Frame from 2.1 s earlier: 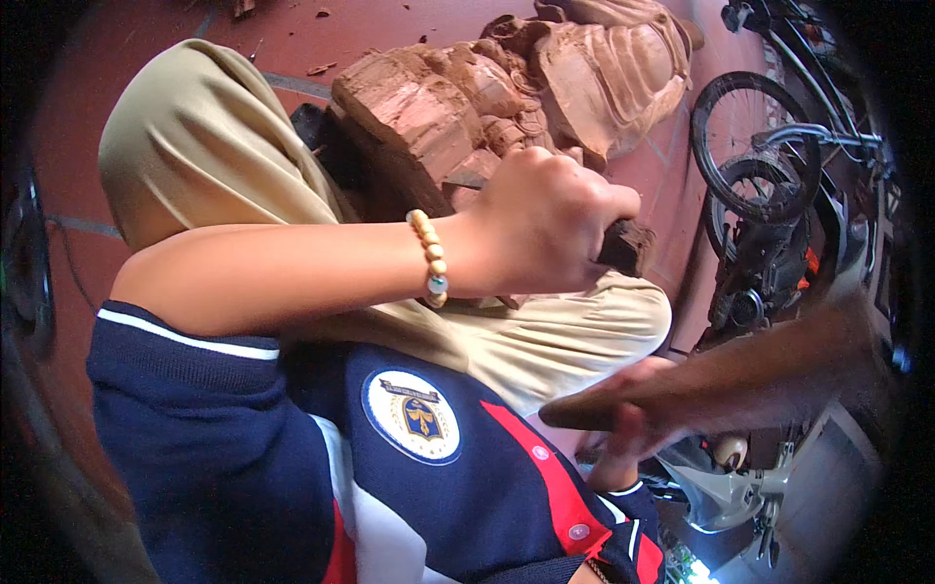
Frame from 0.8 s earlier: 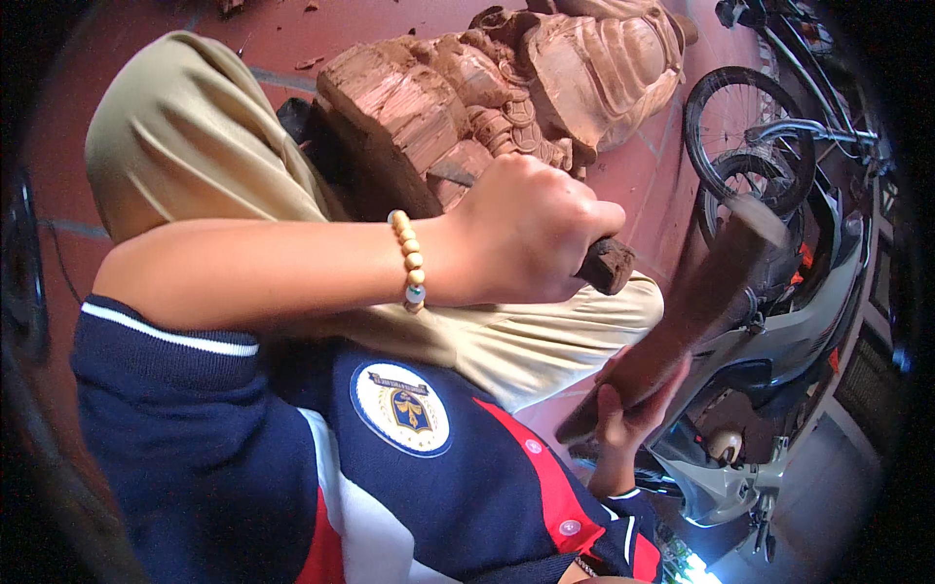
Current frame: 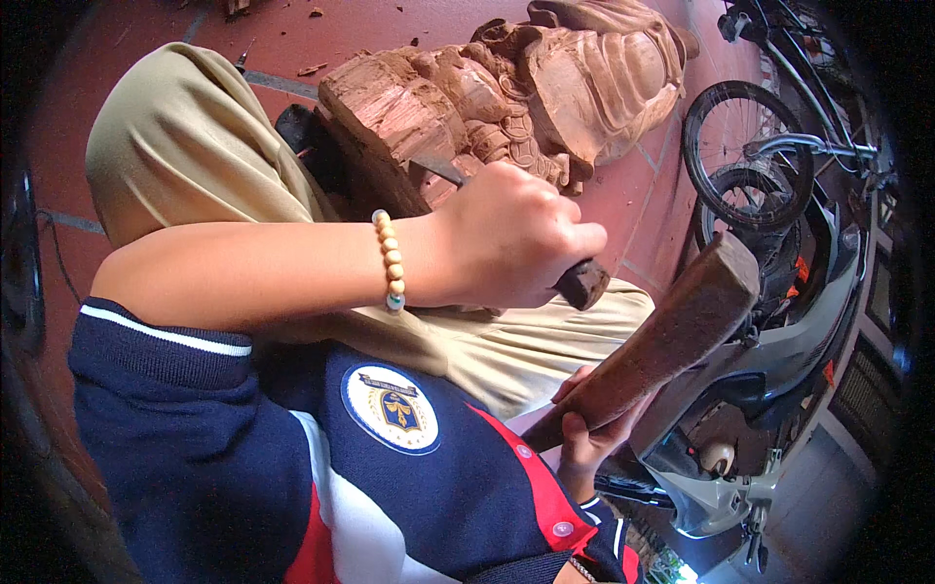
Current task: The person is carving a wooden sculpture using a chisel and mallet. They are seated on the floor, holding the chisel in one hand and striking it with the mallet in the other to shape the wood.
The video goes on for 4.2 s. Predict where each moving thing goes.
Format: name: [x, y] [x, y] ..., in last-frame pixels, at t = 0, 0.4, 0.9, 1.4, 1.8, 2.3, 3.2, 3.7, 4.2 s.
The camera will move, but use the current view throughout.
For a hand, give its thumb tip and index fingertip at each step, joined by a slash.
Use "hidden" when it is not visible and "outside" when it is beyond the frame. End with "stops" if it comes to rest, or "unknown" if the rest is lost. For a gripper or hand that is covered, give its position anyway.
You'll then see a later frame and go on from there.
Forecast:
dark-handled flat chisel: [523, 238] [528, 222] [521, 237] [530, 244] [534, 240] [536, 237] [534, 267] [520, 288] [516, 301]
long wooden mallet: [657, 347] [680, 353] [620, 344] [682, 419] [680, 378] [671, 363] [622, 387] [659, 445] [644, 426]
left hand: [536, 270]/[559, 245] [545, 260]/[569, 229] [536, 280]/[557, 250] [560, 279]/[573, 256] [562, 278]/[579, 245] [565, 271]/[579, 242] [543, 294]/[566, 278] [547, 324]/[550, 311] [536, 335]/[548, 325]
right hand: [562, 419]/[634, 368] [582, 425]/[614, 382] [568, 420]/[629, 358] [554, 459]/[601, 407] [566, 423]/[599, 382] [579, 421]/[634, 377] [526, 436]/[556, 400] [585, 462]/[601, 431] [565, 450]/[594, 415]

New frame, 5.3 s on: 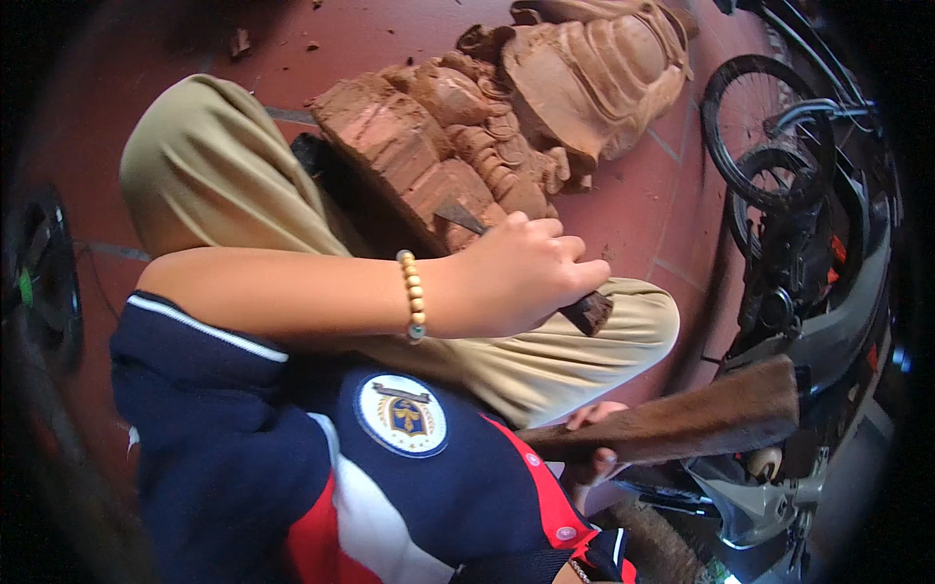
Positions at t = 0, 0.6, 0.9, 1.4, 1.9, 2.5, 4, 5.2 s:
dark-handled flat chisel: [532, 272] [547, 247] [533, 241] [413, 188] [95, 254] [120, 248] stops
long wooden mallet: [675, 422] [613, 322] [592, 273] [592, 264] [638, 270] [635, 326] [571, 349] [680, 364]
green corded rotary tool: hidden hidden [238, 166] [238, 166] [238, 166] [238, 166] [238, 166] [217, 39]
left hand: [555, 294]/[571, 278] [575, 265]/[577, 252] [560, 268]/[561, 253] [468, 171]/[473, 148] [128, 246]/[115, 242] [155, 253]/[138, 252] [99, 251]/[71, 256] [229, 48]/[209, 35]
right hand: [586, 445]/[600, 403] [550, 389]/[587, 349] [555, 325]/[594, 285] [559, 333]/[602, 284] [610, 326]/[616, 299] [585, 370]/[609, 337] [603, 287]/[617, 272] [632, 433]/[612, 371]

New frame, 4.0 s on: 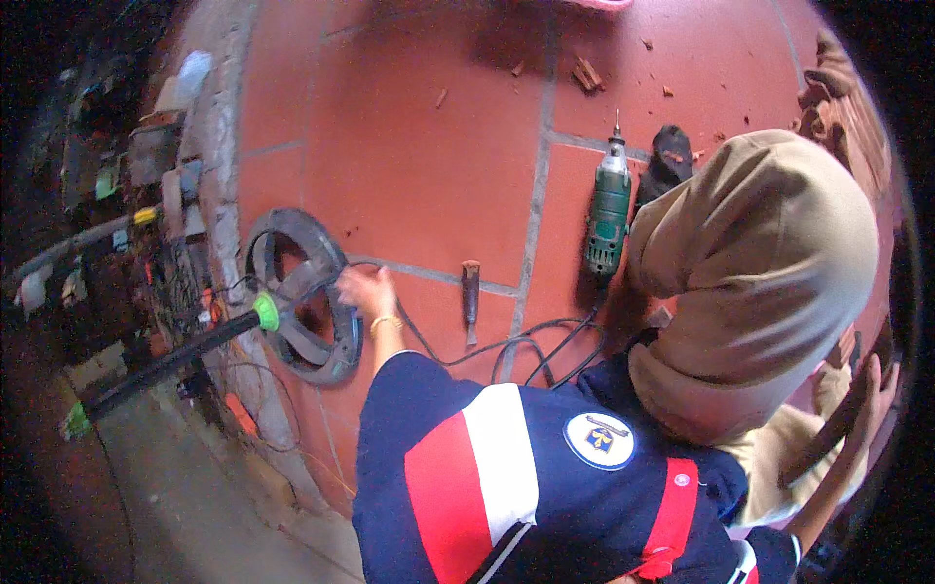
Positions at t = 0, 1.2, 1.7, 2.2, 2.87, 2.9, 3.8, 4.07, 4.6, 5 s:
dark-handled flat chisel: [470, 299] [470, 299] [470, 299] [470, 299] [470, 299] [470, 299] hidden hidden [869, 308] [872, 305]
long wooden mallet: [844, 416] hidden hidden hidden hidden hidden hidden hidden [858, 409] [862, 407]
green corded rotary tool: [608, 212] [634, 79] [573, 94] [532, 195] [531, 212] [531, 212] hidden hidden hidden hidden
left hand: [385, 270]/[343, 269] [628, 90]/[582, 65] [542, 147]/[513, 115] [549, 208]/[513, 182] [488, 263]/[469, 260] [445, 276]/[430, 277] unknown

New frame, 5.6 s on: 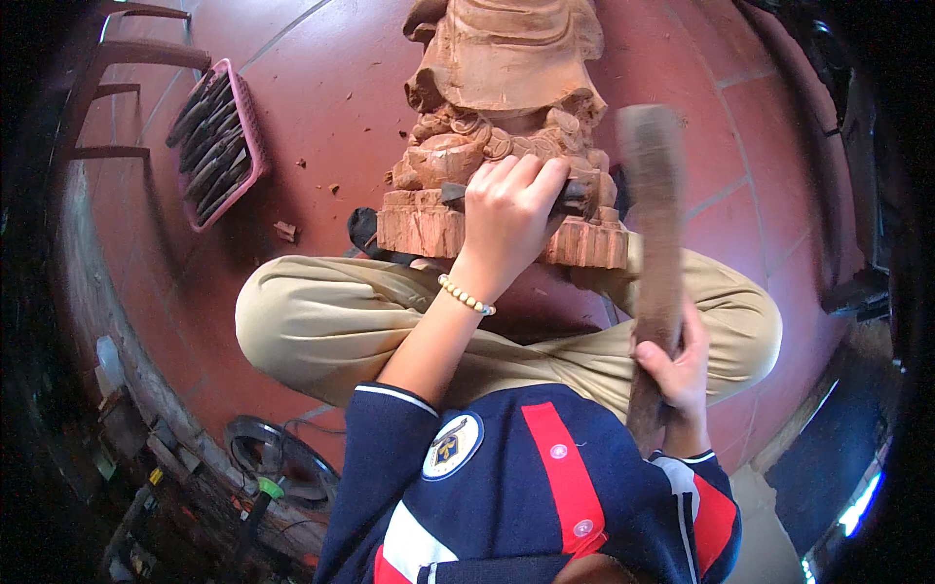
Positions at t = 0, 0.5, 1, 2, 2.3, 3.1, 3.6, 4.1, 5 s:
dark-handled flat chisel: [514, 193] [496, 192] [534, 201] [528, 192] [530, 196] [524, 202] [523, 206] [531, 207] [530, 213]
long wooden mallet: [659, 270] [683, 257] [646, 265] [697, 263] [658, 274] [655, 273] [679, 267] [657, 265] [635, 273]
left hand: [553, 199]/[556, 171] [542, 187]/[536, 169] [562, 204]/[563, 187] [565, 192]/[563, 170] [565, 193]/[561, 175] [560, 203]/[561, 186] [556, 209]/[560, 186] [553, 211]/[561, 190] [557, 215]/[562, 200]
right hand: [640, 346]/[661, 278] [645, 345]/[654, 278] [625, 347]/[655, 270] [676, 336]/[664, 294] [646, 343]/[644, 294] [625, 332]/[665, 261] [636, 317]/[667, 258] [608, 350]/[654, 259] [619, 335]/[640, 274]

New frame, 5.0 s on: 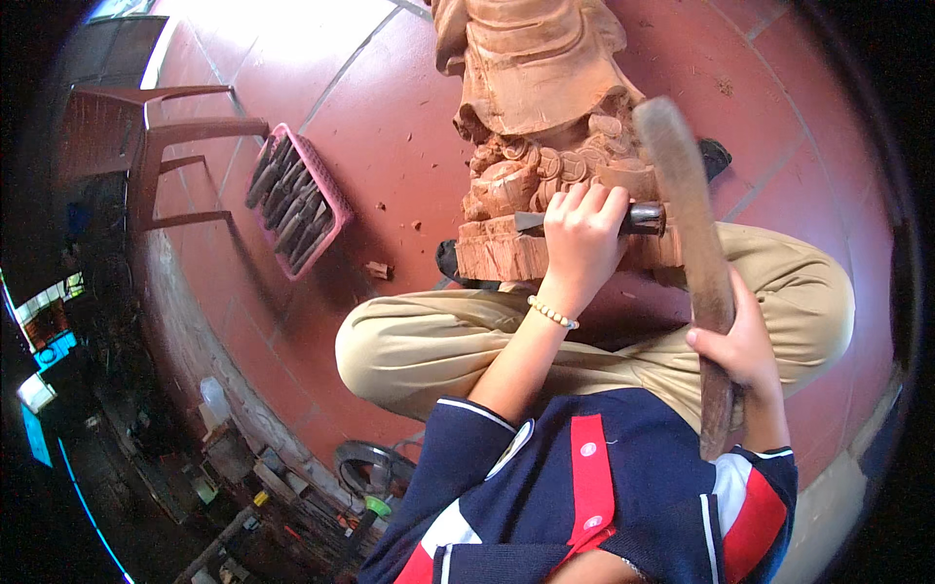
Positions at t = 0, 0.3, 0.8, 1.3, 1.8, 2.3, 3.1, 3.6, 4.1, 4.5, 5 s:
dark-handled flat chisel: [590, 220] [587, 220] [584, 218] [583, 214] [577, 212] [578, 210] [583, 218] [584, 217] [574, 209] stops
long wooden mallet: [701, 263] [686, 268] [698, 262] [738, 258] [709, 260] [682, 267] [709, 255] [719, 264] [726, 257] [703, 257] [703, 262]
left hand: [617, 217]/[617, 202] [615, 223]/[617, 205] [613, 214]/[612, 199] [612, 208]/[607, 196] [605, 201]/[601, 188] [605, 206]/[603, 195] [611, 209]/[609, 199] [609, 214]/[608, 194] [600, 199]/[599, 187] stops
right hand: [692, 329]/[708, 262] [679, 333]/[699, 263] [686, 327]/[701, 262] [700, 329]/[722, 264] [696, 337]/[715, 267] [677, 346]/[698, 274] [684, 344]/[697, 274] [692, 347]/[704, 280] [691, 341]/[707, 282] [676, 346]/[694, 274] [681, 349]/[694, 278]

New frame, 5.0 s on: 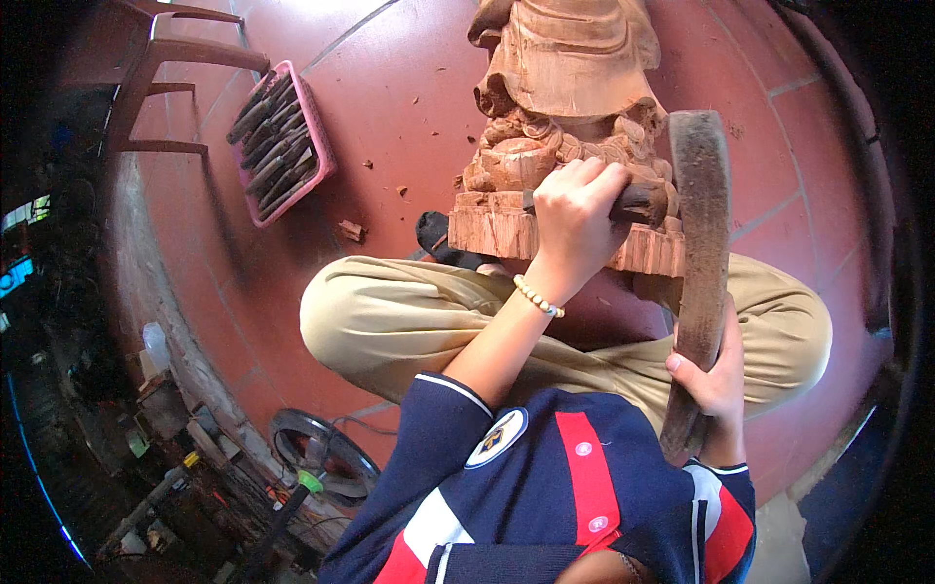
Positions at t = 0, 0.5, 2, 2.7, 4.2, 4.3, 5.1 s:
dark-handled flat chisel: [592, 201] [586, 204] [567, 192] [541, 180] [553, 179] stops
long wooden mallet: [704, 280] [713, 283] [704, 262] [691, 233] [765, 236] [665, 239] [710, 203]
left hand: [623, 202]/[620, 185] [609, 208]/[612, 185] [591, 185]/[583, 171] [565, 175]/[556, 159] [580, 176]/[573, 156] [578, 170]/[570, 154] [582, 163]/[567, 152]
right hand: [672, 359]/[690, 295] [674, 365]/[698, 305] [658, 362]/[688, 286] [672, 337]/[709, 256] [677, 312]/[702, 255] [640, 303]/[661, 239] [699, 287]/[720, 214]

